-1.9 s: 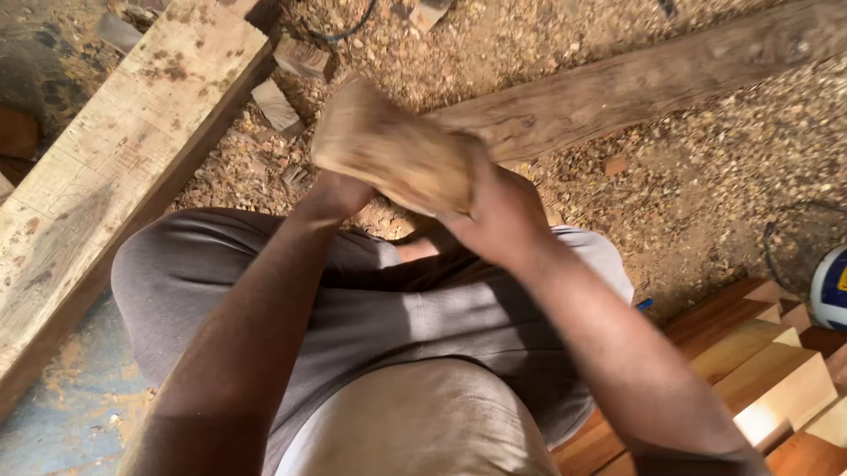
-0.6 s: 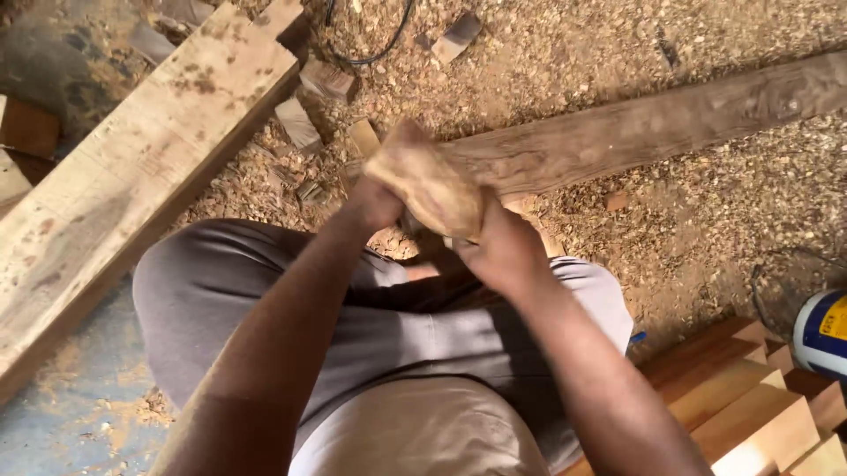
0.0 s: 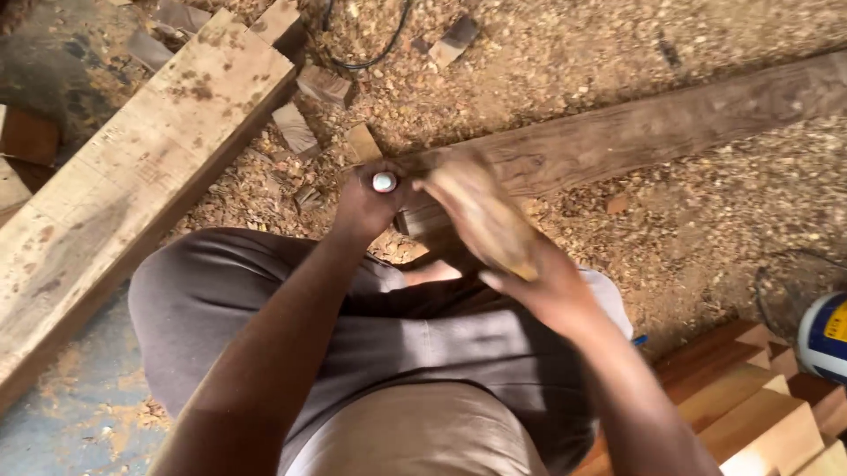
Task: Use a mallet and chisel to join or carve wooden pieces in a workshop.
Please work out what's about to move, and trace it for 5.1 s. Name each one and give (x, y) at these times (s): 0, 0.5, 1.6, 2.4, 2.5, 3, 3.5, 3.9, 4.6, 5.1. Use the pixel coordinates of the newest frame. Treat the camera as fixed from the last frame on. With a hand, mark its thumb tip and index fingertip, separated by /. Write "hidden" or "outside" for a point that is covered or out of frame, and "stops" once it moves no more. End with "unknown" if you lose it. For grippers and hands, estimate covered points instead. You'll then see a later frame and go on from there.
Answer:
wooden mallet: (482, 216) (572, 264) (540, 254) (568, 244) (569, 246) (606, 197) (491, 214) (574, 264) (568, 273) (517, 189)
chisel with red and black handle: (384, 182) (367, 186) (452, 246) (439, 221) (438, 216) (428, 203) (422, 217) (412, 203) (377, 190) (410, 193)
left hand: (417, 186)/(406, 181) (401, 188)/(402, 183) (470, 240)/(456, 224) (457, 224)/(440, 200) (454, 212)/(437, 200) (444, 205)/(435, 182) (430, 214)/(428, 192) (433, 210)/(427, 197) (417, 188)/(412, 179) (443, 197)/(434, 194)
right hand: (486, 281)/(500, 225) (560, 320)/(570, 303) (536, 310)/(547, 283) (563, 305)/(575, 282) (564, 306)/(576, 285) (539, 249)/(573, 220) (491, 270)/(505, 229) (571, 329)/(578, 294) (558, 333)/(570, 315) (472, 257)/(487, 217)

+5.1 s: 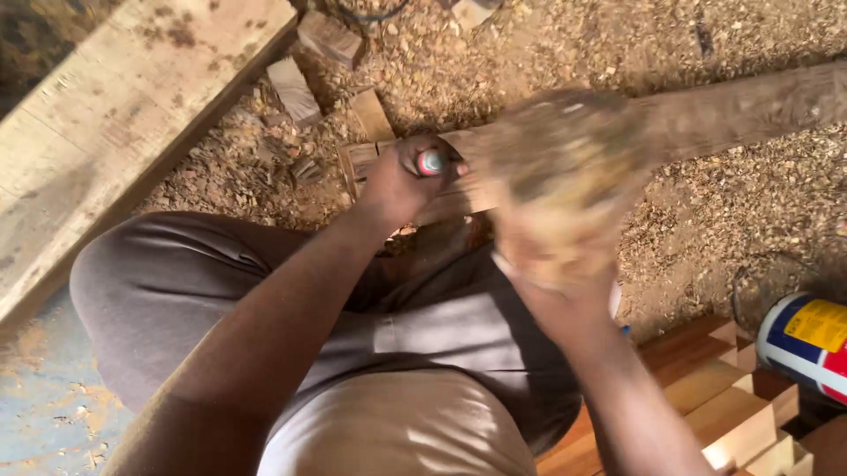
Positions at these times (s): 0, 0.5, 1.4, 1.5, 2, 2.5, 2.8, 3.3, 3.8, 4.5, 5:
wooden mallet: (562, 185) (458, 155) (572, 240) (570, 243) (572, 241) (574, 224) (564, 218) (557, 209) (426, 157) (562, 227) (567, 222)
chisel with red and black handle: (427, 163) (407, 164) (379, 174) (375, 169) (379, 176) (360, 159) (355, 149) (404, 159) (421, 154) (440, 149) (359, 123)
left hand: (466, 173)/(455, 166) (428, 173)/(422, 148) (423, 186)/(407, 176) (420, 176)/(408, 174) (418, 186)/(408, 177) (413, 166)/(411, 151) (408, 159)/(397, 146) (437, 169)/(438, 158) (412, 166)/(416, 168) (468, 170)/(450, 164) (387, 130)/(380, 109)
right hand: (496, 255)/(522, 214) (484, 210)/(515, 155) (559, 299)/(576, 266) (559, 301)/(577, 266) (557, 291)/(576, 262) (557, 281)/(588, 249) (553, 281)/(585, 247) (543, 274)/(573, 230) (453, 203)/(499, 143) (560, 285)/(572, 257) (557, 286)/(565, 259)

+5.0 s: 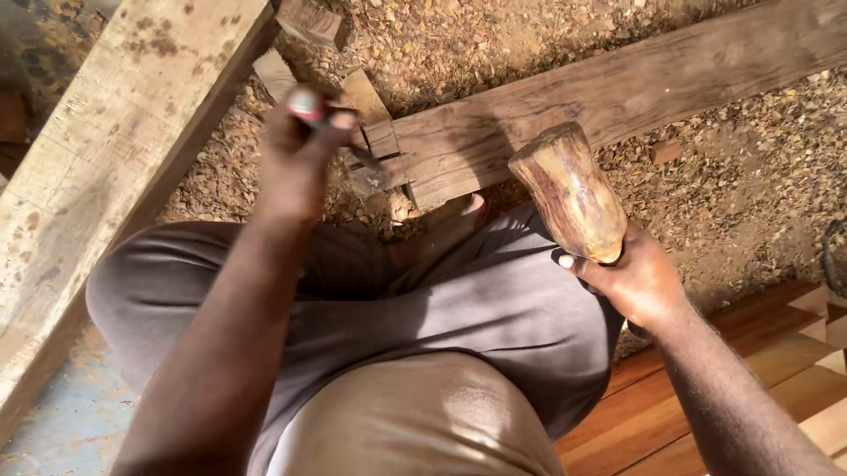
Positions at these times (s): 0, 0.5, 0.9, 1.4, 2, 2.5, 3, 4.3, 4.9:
wooden mallet: (570, 193) (569, 190) (565, 167) (506, 90) (592, 216) (588, 207) (588, 205) (581, 208) (575, 209)
chisel with red and black handle: (322, 120) (350, 108) (414, 138) (397, 141) (308, 147) (262, 171) (272, 215) (338, 124) (356, 133)
left hand: (351, 123)/(341, 102) (390, 116)/(369, 105) (443, 161)/(432, 145) (421, 165)/(412, 148) (355, 159)/(350, 121) (236, 163)/(231, 148) (252, 176)/(290, 150) (391, 113)/(364, 132) (402, 134)/(380, 141)
right hand: (562, 265)/(573, 234) (564, 266)/(581, 234) (553, 251)/(577, 205) (468, 196)/(495, 130) (573, 288)/(589, 263) (569, 273)/(585, 260) (571, 271)/(586, 260) (568, 279)/(584, 269) (561, 279)/(577, 247)

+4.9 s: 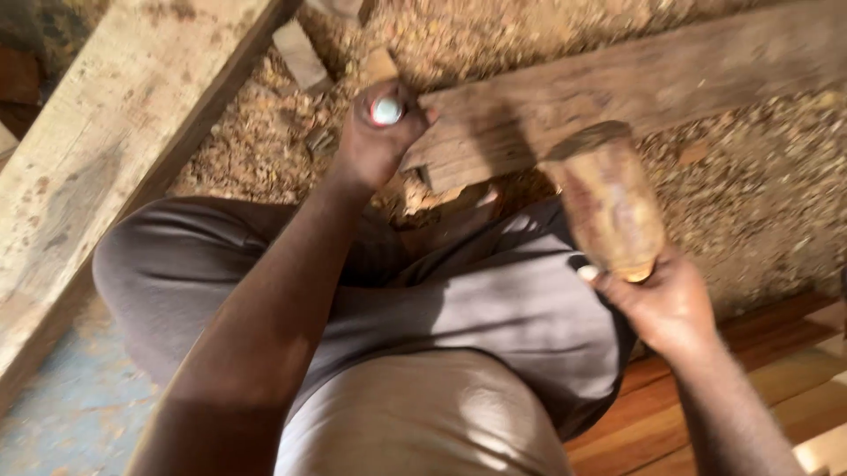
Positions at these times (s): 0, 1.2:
wooden mallet: (607, 201) (495, 115)
chisel with red and black handle: (385, 112) (391, 133)
left hand: (432, 116)/(409, 122) (431, 131)/(414, 146)
right hand: (589, 272)/(607, 240) (518, 185)/(545, 139)

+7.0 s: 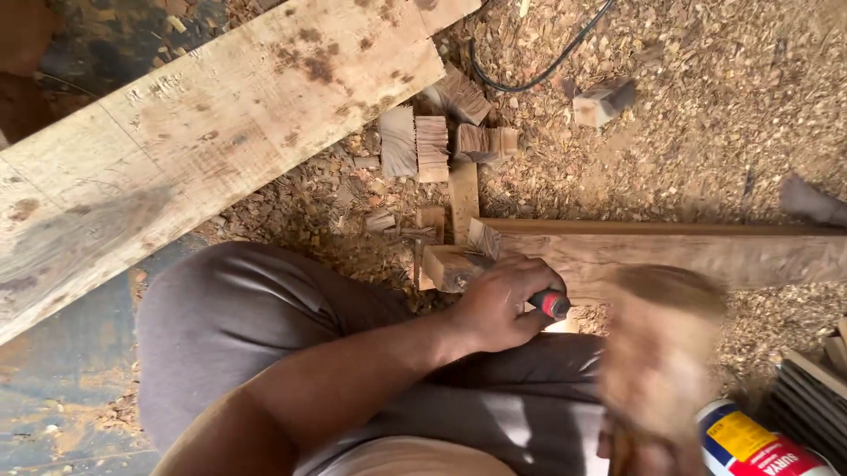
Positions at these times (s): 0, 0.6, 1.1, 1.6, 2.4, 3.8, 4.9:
wooden mallet: (662, 354) (565, 350) (577, 346) (590, 342) (754, 415) (691, 355) (634, 384)
chisel with red and black handle: (540, 299) (520, 306) (541, 303) (531, 294) (537, 307) outside (590, 417)
left hand: (546, 314)/(554, 295) (527, 311)/(538, 292) (546, 315)/(563, 297) (550, 307)/(554, 281) (549, 325)/(558, 306) outside (492, 380)/(486, 365)
right hand: (595, 409)/(616, 372) (584, 410)/(583, 383) unknown

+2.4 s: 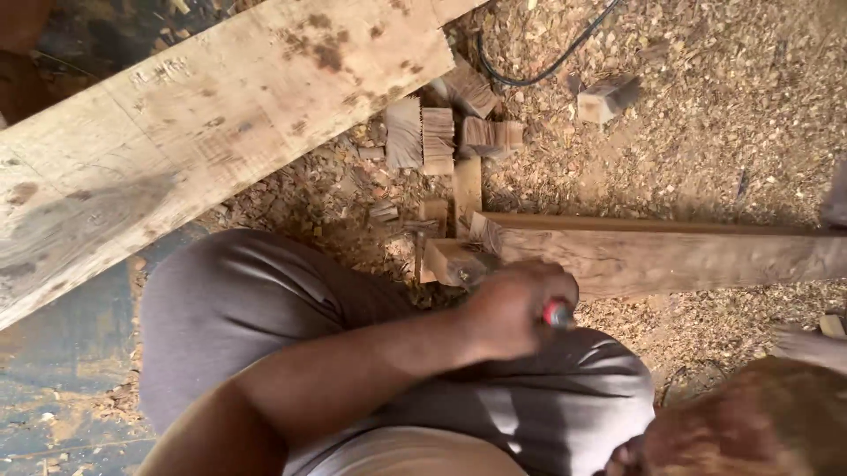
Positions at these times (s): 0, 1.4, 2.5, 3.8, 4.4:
wooden mallet: (748, 423) (686, 361) (629, 387) (629, 372) (622, 370)
chisel with red and black handle: (545, 309) outside (585, 417) (578, 403) (586, 415)
long brown plank with tenon end: (675, 258) (675, 258) (675, 258) (675, 258) (636, 267)
left hand: (556, 328)/(566, 309) outside (492, 377)/(487, 362) (592, 294)/(559, 220) (549, 259)/(535, 214)
right hand: (597, 408)/(604, 365) outside/(565, 453) (596, 445)/(586, 418) (590, 433)/(585, 410) (603, 432)/(589, 408)

